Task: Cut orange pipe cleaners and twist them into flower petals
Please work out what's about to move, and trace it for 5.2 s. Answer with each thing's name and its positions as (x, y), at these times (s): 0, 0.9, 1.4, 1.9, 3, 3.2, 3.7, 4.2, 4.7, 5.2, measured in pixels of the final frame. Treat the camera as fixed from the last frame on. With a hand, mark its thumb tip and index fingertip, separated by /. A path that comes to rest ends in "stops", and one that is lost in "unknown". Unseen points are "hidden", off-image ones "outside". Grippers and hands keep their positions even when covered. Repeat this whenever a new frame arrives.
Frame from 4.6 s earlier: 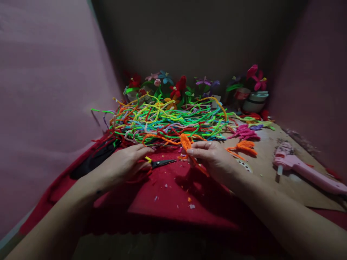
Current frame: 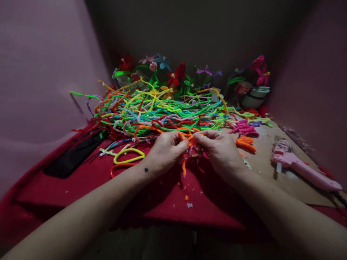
left hand: (191, 142)/(189, 147) (192, 141)/(189, 146) (196, 143)/(191, 150) (192, 141)/(190, 143) (193, 141)/(189, 144) (191, 140)/(189, 138) (196, 139)/(192, 139) (191, 140)/(191, 146) (193, 140)/(195, 139) (194, 137)/(190, 147)
right hand: (194, 135)/(194, 142) (196, 131)/(194, 136) (193, 136)/(194, 147) (193, 137)/(191, 140) (195, 134)/(192, 139) (191, 139)/(190, 143) (190, 140)/(193, 148) (192, 145)/(190, 151) (185, 146)/(192, 153) (184, 154)/(190, 159)

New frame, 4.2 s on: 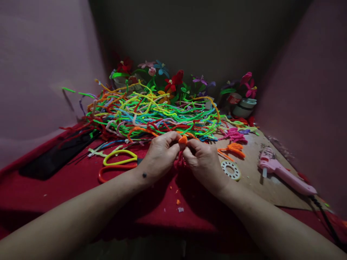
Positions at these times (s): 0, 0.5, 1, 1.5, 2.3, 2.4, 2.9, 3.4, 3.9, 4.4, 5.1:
orange pipe cleaner petal: (183, 142) (184, 143) (182, 148) (188, 140) (192, 139) (193, 140) (193, 140) (194, 142) (191, 146) (181, 152) (215, 148)
left hand: (185, 143)/(184, 149) (187, 143)/(189, 143) (188, 141)/(184, 150) (174, 124)/(177, 130) (185, 149)/(186, 154) (187, 153)/(189, 158) (188, 150)/(185, 155) (184, 156)/(181, 158) (184, 155)/(179, 166) (173, 154)/(165, 163) unknown
right hand: (186, 148)/(184, 155) (179, 149)/(185, 157) (178, 157)/(183, 162) (187, 140)/(187, 147) (186, 146)/(190, 152) (187, 146)/(191, 152) (187, 145)/(187, 147) (185, 148)/(194, 154) (186, 148)/(185, 152) (190, 153)/(179, 152) (164, 205)/(170, 203)

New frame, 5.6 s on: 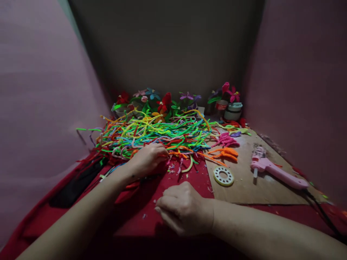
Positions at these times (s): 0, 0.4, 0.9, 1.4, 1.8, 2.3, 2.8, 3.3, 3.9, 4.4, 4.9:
scissors with red and yellow handles: (133, 184) (133, 184) (133, 184) (133, 184) (133, 184) (133, 184) (133, 184) (133, 184) (135, 184) (147, 176) (158, 167)
long orange pipe cleaner: (173, 153) (168, 149) (178, 152) (186, 144) (192, 135) (195, 127) (199, 129) (194, 134) (195, 134) (195, 131) (198, 131)
left hand: (166, 157)/(168, 159) (159, 154)/(157, 158) (171, 163)/(166, 166) (174, 159)/(176, 168) (166, 154)/(164, 164) (165, 158)/(168, 157) (162, 160)/(166, 162) (139, 173)/(138, 175) (132, 184)/(136, 179) unknown
right hand: (159, 211)/(165, 214) (167, 181)/(163, 183) (179, 145)/(172, 150) (194, 114)/(195, 123) (195, 121)/(195, 120) (171, 150)/(171, 150) (167, 153)/(168, 151) (172, 150)/(173, 149) (177, 146)/(175, 147) (176, 144)/(177, 147) (178, 144)/(181, 149)

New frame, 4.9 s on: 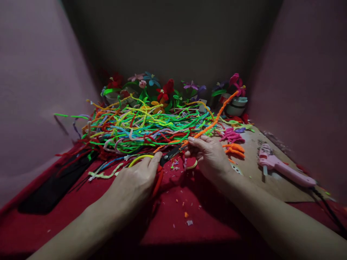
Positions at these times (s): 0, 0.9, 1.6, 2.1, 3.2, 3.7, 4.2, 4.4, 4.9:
long orange pipe cleaner: (214, 124) (204, 128) (202, 130) (208, 126) (205, 125) (206, 123) (206, 121) stops
left hand: (148, 174)/(160, 155) (149, 175)/(163, 161) (148, 175)/(161, 159) (150, 171)/(161, 155) (148, 175)/(160, 161) (150, 174)/(161, 160) (149, 175)/(161, 162) (150, 175)/(161, 162) (152, 168)/(160, 152)
right hand: (189, 138)/(193, 144) (189, 141)/(189, 146) (187, 143)/(188, 147) (188, 141)/(189, 146) (186, 141)/(184, 146) (186, 141)/(186, 147) (185, 142)/(184, 147) (185, 141)/(185, 147) (186, 139)/(187, 145)

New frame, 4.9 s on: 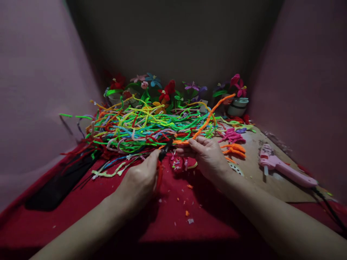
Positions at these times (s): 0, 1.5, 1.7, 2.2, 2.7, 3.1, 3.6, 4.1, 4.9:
scissors with red and yellow handles: (160, 158) (159, 149) (161, 151) (162, 152) (164, 154) (163, 153) (160, 153) (160, 151) (171, 160)
long orange pipe cleaner: (208, 120) (232, 134) (215, 128) (234, 122) (188, 99) (206, 124) (183, 122) (182, 129) (210, 115)
left hand: (154, 167)/(162, 151) (176, 158)/(170, 142) (178, 158)/(170, 141) (176, 161)/(171, 144) (179, 163)/(176, 146) (177, 164)/(176, 148) (173, 163)/(175, 153) (171, 162)/(173, 151) (166, 168)/(173, 155)
right hand: (187, 139)/(189, 145) (178, 154)/(179, 152) (178, 154)/(182, 152) (176, 161)/(176, 155) (176, 163)/(178, 152) (177, 160)/(179, 154) (176, 157)/(177, 157) (177, 154)/(177, 155) (190, 147)/(189, 144)

